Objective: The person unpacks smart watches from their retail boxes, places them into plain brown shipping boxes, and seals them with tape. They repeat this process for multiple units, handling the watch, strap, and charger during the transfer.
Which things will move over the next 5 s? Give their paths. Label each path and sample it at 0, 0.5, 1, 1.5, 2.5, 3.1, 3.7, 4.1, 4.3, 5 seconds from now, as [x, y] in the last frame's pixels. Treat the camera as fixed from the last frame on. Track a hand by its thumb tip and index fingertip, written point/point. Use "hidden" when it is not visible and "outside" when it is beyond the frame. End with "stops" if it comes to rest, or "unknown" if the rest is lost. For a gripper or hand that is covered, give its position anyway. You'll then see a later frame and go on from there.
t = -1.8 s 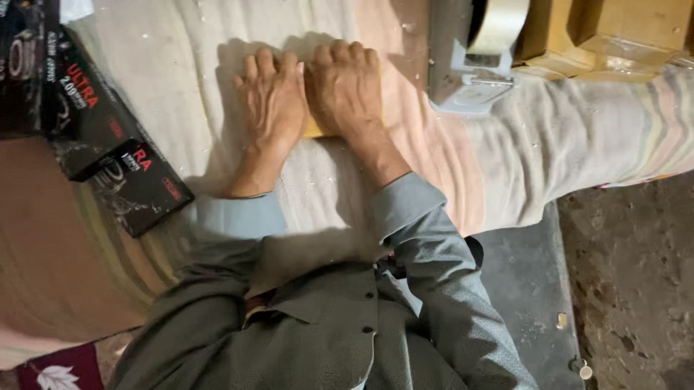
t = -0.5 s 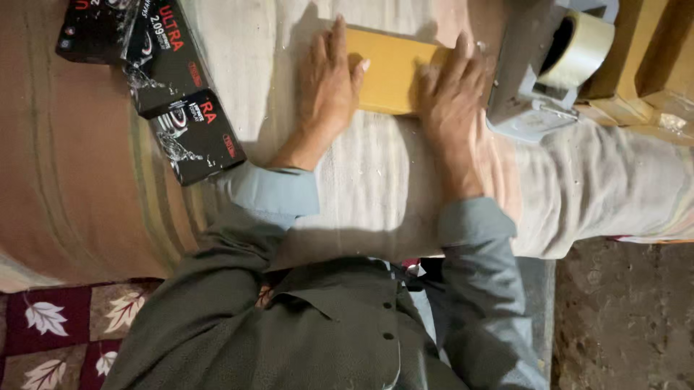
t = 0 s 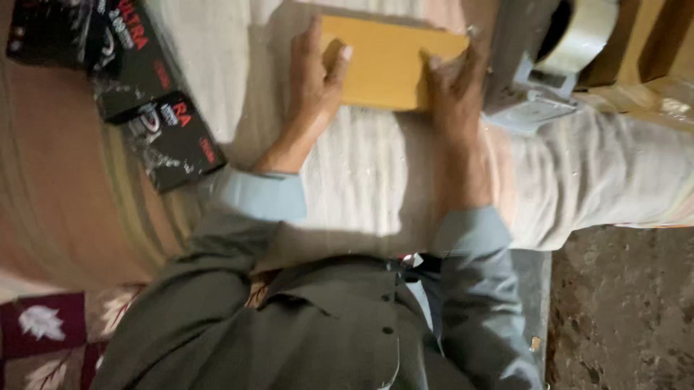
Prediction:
taped brown shipping box: [390, 64] [393, 60] [391, 76] [394, 73] outside outside outside outside hidden hidden
black Ultra watch box lid: [171, 139] [171, 139] [171, 139] [171, 139] [171, 139] [171, 139] [171, 139] [171, 139] [171, 139] [183, 116]
left hand: [347, 47]/[313, 9] [352, 31]/[338, 15] [382, 53]/[361, 27] [383, 49]/[371, 37] [372, 37]/[374, 36] [391, 53]/[379, 65] [368, 22]/[358, 57] outside/[350, 39] [360, 4]/[349, 40] [361, 36]/[370, 58]
right hand: [432, 62]/[465, 29] [450, 35]/[469, 38] [419, 48]/[448, 50] [402, 57]/[440, 53] outside/[676, 157] outside/[665, 82] outside outside outside [189, 185]/[180, 80]

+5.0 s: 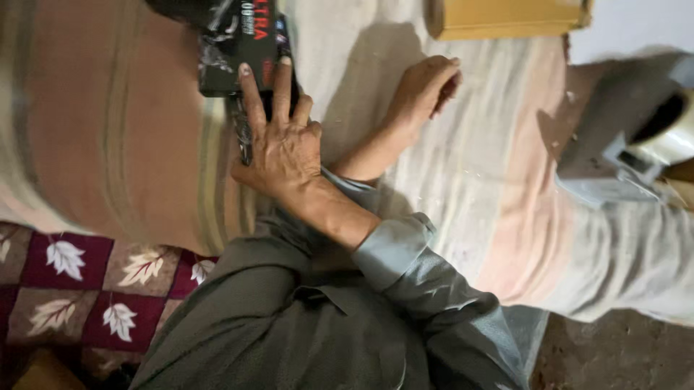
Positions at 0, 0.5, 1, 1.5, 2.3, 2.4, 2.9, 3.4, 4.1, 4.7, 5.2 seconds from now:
black Ultra watch box lid: [258, 114] [436, 97] [453, 91] [469, 97] [476, 110] [478, 115] [479, 112] [418, 70] [346, 62] stops
white watch box tray: hidden [497, 99] [473, 101] [486, 107] [494, 121] [491, 126] [496, 127] [588, 135] [431, 111] [441, 115] [454, 128]
smart watch body: hidden hidden hidden hidden hidden hidden hidden hidden hidden [510, 129] [511, 161]
left hand: [452, 68]/[452, 92] [425, 44]/[463, 75] [476, 84]/[450, 101] [471, 99]/[447, 112] [491, 122]/[463, 128] [491, 126]/[460, 130] [485, 124]/[482, 78] [434, 95]/[438, 23] [427, 67]/[427, 57] [440, 81]/[440, 72] [458, 89]/[453, 91]
right hand: [239, 177]/[261, 71] [563, 182]/[514, 134] [474, 144]/[480, 128] [463, 139]/[500, 119] [475, 142]/[517, 118] [470, 146]/[511, 117] [521, 157]/[504, 129] [592, 184]/[602, 165] [517, 117]/[516, 101] [514, 121]/[513, 109] [577, 171]/[513, 146]

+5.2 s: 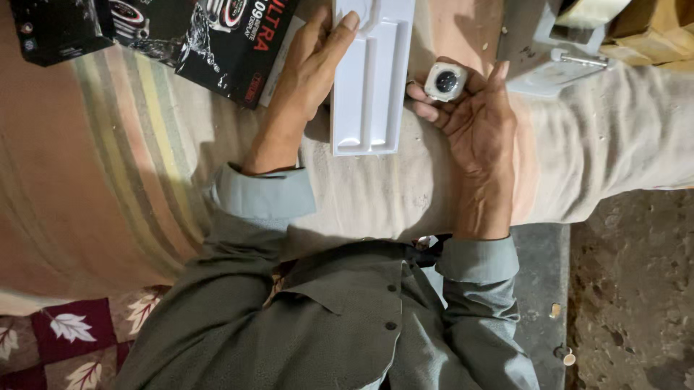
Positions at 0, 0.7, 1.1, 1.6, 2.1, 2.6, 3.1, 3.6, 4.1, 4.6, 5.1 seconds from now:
white watch box tray: [371, 67] [375, 68] [375, 70] [358, 69] [360, 69] [364, 70] [359, 64] [375, 68] [378, 68] [383, 66] [389, 73]
smart watch body: [445, 81] [446, 80] [442, 93] [427, 93] [413, 123] [412, 126] [431, 112] [403, 36] [380, 4] [384, 3] [383, 15]
left hand: [354, 21]/[356, 26] [355, 19]/[363, 17] [351, 19]/[356, 12] [333, 6]/[334, 27] [339, 10]/[342, 27] [340, 7]/[339, 22] [336, 8]/[338, 13] [341, 10]/[357, 21] [345, 21]/[359, 4] [359, 17]/[369, 26] [362, 22]/[366, 41]
right hand: [513, 66]/[442, 64] [498, 71]/[448, 57] [465, 87]/[448, 68] [452, 126]/[460, 106] [410, 132]/[438, 110] [399, 150]/[423, 121] [431, 121]/[444, 91] [427, 41]/[413, 29] [387, 2]/outside [396, 12]/outside [382, 36]/[405, 21]

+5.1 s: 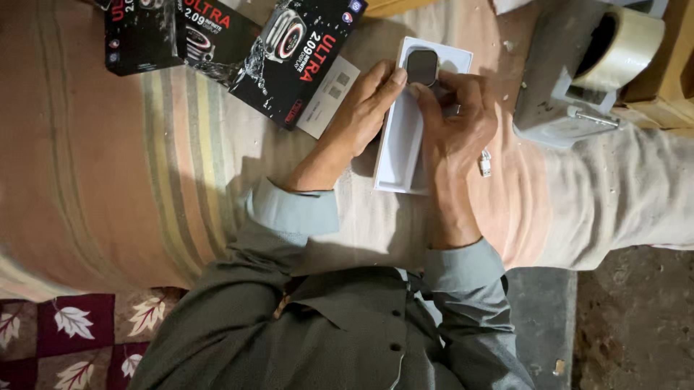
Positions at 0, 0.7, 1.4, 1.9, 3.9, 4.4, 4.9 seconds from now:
white watch box tray: [421, 115] [386, 89] [435, 109] [431, 103] [360, 86] [391, 102] [395, 107]
smart watch body: [422, 67] [369, 40] [424, 57] [420, 52] hidden [388, 57] hidden
white charger with cable: [485, 158] [485, 158] [467, 150] [462, 148] [345, 107] [379, 129] [392, 128]
long black watch strap: [432, 117] [432, 117] hidden hidden [418, 112] [474, 118] [474, 118]
short black watch strap: [438, 132] [438, 132] hidden hidden hidden [491, 133] [485, 175]
left hand: [402, 71]/[402, 85] [367, 50]/[363, 49] [404, 78]/[409, 74] [400, 74]/[404, 65] [315, 34]/[324, 21] [372, 57]/[376, 58] [369, 59]/[373, 52]
right hand: [419, 84]/[441, 74] [497, 132]/[507, 127] [451, 157]/[466, 154] [451, 155]/[451, 151] [441, 126]/[439, 102] [496, 143]/[507, 114] [520, 181]/[520, 169]

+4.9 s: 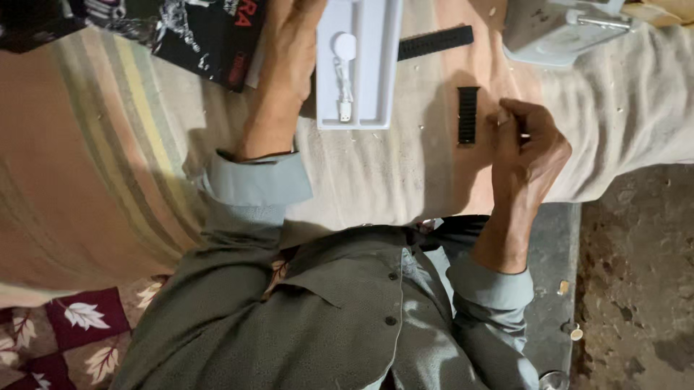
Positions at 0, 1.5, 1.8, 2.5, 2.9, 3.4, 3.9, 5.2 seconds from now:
white watch box tray: [358, 49] [369, 54] [378, 53] [383, 52] [377, 50] [375, 48] [360, 37] [412, 50]
white charger with cable: [344, 69] [356, 77] [364, 81] [367, 81] [363, 82] [364, 78] [351, 61] [395, 84]
long black watch strap: [436, 42] [436, 42] [436, 42] [436, 42] [459, 34] [393, 45] [381, 42] [433, 39]
short black watch strap: [467, 115] [453, 140] [451, 105] [454, 104] [449, 106] [449, 106] [410, 129] [432, 89]
left hand: outside [333, 1]/outside [340, 3]/outside [350, 1]/[353, 4] outside outside outside [367, 10]/[377, 3]
right hand: [506, 117]/[506, 103] [458, 128]/[467, 121] [472, 96]/[472, 96] [475, 91]/[481, 92] [470, 44]/[479, 39] [413, 69]/[422, 75] [423, 147]/[431, 141] [442, 60]/[442, 55]

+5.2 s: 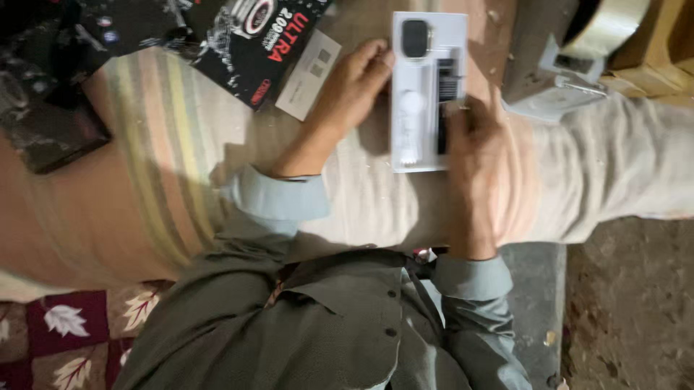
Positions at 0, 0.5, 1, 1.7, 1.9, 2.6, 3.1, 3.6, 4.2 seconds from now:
black Ultra watch box lid: [257, 38] [273, 28] [402, 34] [393, 59] [405, 57] [319, 54] [347, 60] [383, 53] [437, 45]
white watch box tray: [428, 92] [451, 99] [451, 99] [451, 99] [445, 100] [422, 87] stops
smart watch body: [414, 38] [444, 51] [444, 51] [444, 51] [454, 50] [479, 63] stops
white charger with cable: [411, 119] [432, 96] [432, 96] [432, 96] [427, 90] [399, 70] stops
long black watch strap: [447, 85] [462, 104] [462, 104] [462, 104] [458, 112] [447, 107] stops
short black watch strap: [445, 125] [458, 140] [458, 140] [458, 140] [445, 142] [418, 117] stops
white instruction leaflet: [308, 75] [308, 75] [308, 75] [308, 75] [308, 75] [321, 91] [443, 67] [428, 77] [428, 77]
left hand: [392, 57]/[400, 53] [277, 38]/[302, 59] [418, 80]/[384, 3] [404, 59]/[412, 51] [426, 62]/[422, 60] [349, 53]/outside [382, 32]/[383, 10] [419, 45]/[415, 28] [458, 60]/[449, 53]
right hand: [453, 103]/[453, 99] [363, 52]/[370, 34] [413, 47]/[412, 40] [427, 186]/[427, 180] [422, 161]/[423, 164] [322, 81]/[316, 49] [441, 84]/[424, 70] [477, 132]/[474, 120] [443, 159]/[442, 126]

